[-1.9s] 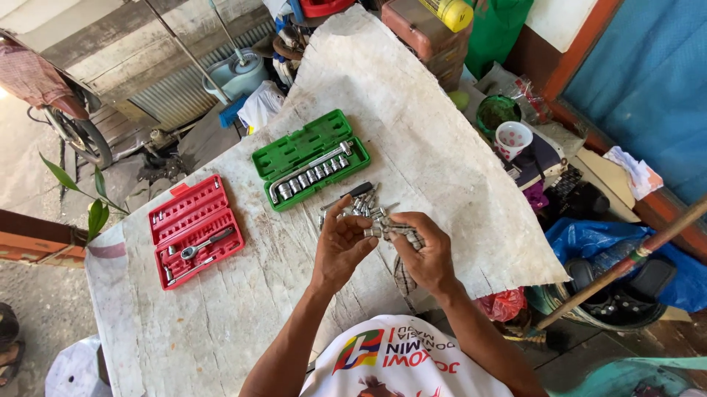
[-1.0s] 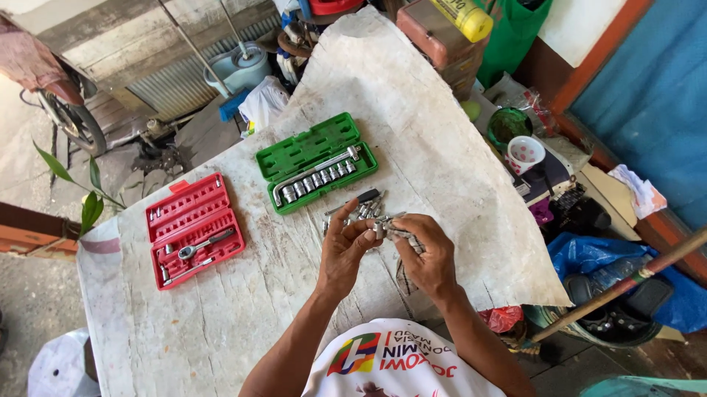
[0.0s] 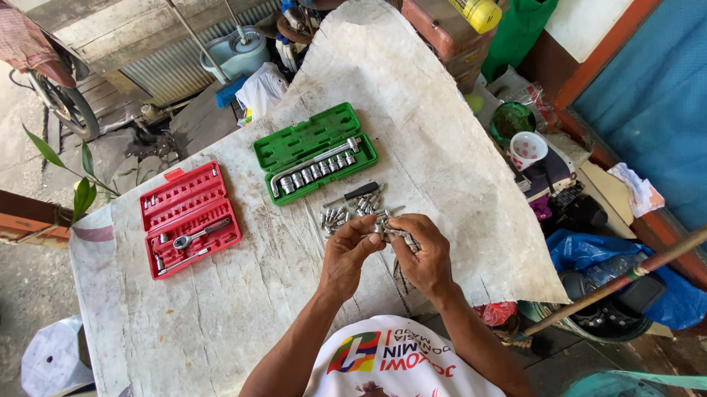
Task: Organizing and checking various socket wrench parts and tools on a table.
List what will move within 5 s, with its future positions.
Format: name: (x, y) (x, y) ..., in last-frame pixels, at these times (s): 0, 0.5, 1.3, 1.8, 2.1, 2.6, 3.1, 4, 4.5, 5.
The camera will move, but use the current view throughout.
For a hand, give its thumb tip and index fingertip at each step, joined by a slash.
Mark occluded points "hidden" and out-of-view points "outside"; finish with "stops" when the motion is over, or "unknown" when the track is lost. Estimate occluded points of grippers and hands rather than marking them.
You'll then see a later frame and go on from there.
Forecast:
dirty grey rag: (407, 241) (412, 239) (408, 247) (402, 251) (404, 250) (406, 264) (411, 248) (404, 256) (413, 248) (408, 251)
left hand: (375, 238)/(375, 219) (372, 239)/(375, 223) (372, 245)/(372, 227) (373, 245)/(363, 217) (376, 248)/(361, 221) (369, 250)/(357, 224) (362, 238)/(371, 228) (368, 240)/(375, 223) (363, 234)/(368, 217) (365, 237)/(369, 225)
right hand: (394, 235)/(393, 220) (396, 238)/(402, 219) (392, 242)/(394, 228) (388, 246)/(385, 233) (389, 247)/(386, 232) (396, 248)/(388, 236) (397, 242)/(398, 229) (387, 251)/(386, 236) (399, 242)/(400, 227) (392, 246)/(391, 231)

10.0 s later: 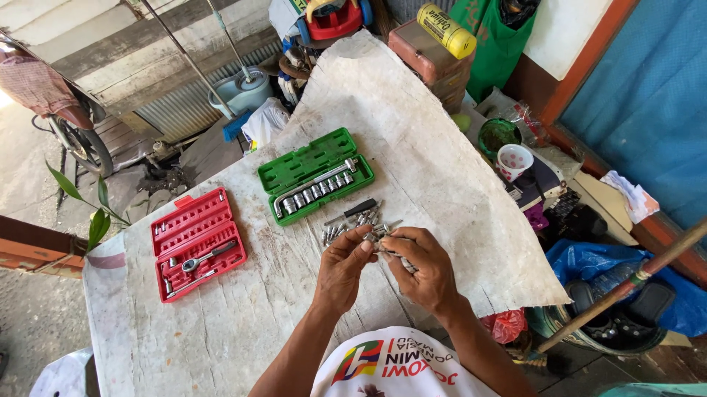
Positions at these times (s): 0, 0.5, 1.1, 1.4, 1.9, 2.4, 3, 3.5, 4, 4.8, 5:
left hand: (365, 245)/(369, 230) (364, 242)/(367, 226) (360, 243)/(361, 237) (362, 245)/(366, 232) (367, 241)/(374, 229) (366, 239)/(371, 226) (363, 238)/(369, 225) (381, 250)/(383, 240) (380, 253)/(385, 242) (378, 254)/(381, 236) (376, 253)/(377, 237)
right hand: (388, 255)/(387, 241) (392, 251)/(393, 236) (388, 253)/(388, 238) (393, 248)/(394, 232) (388, 251)/(389, 236) (392, 248)/(393, 233) (393, 246)/(394, 230) (391, 247)/(392, 233) (395, 249)/(397, 236) (400, 249)/(400, 234) (392, 253)/(390, 237)

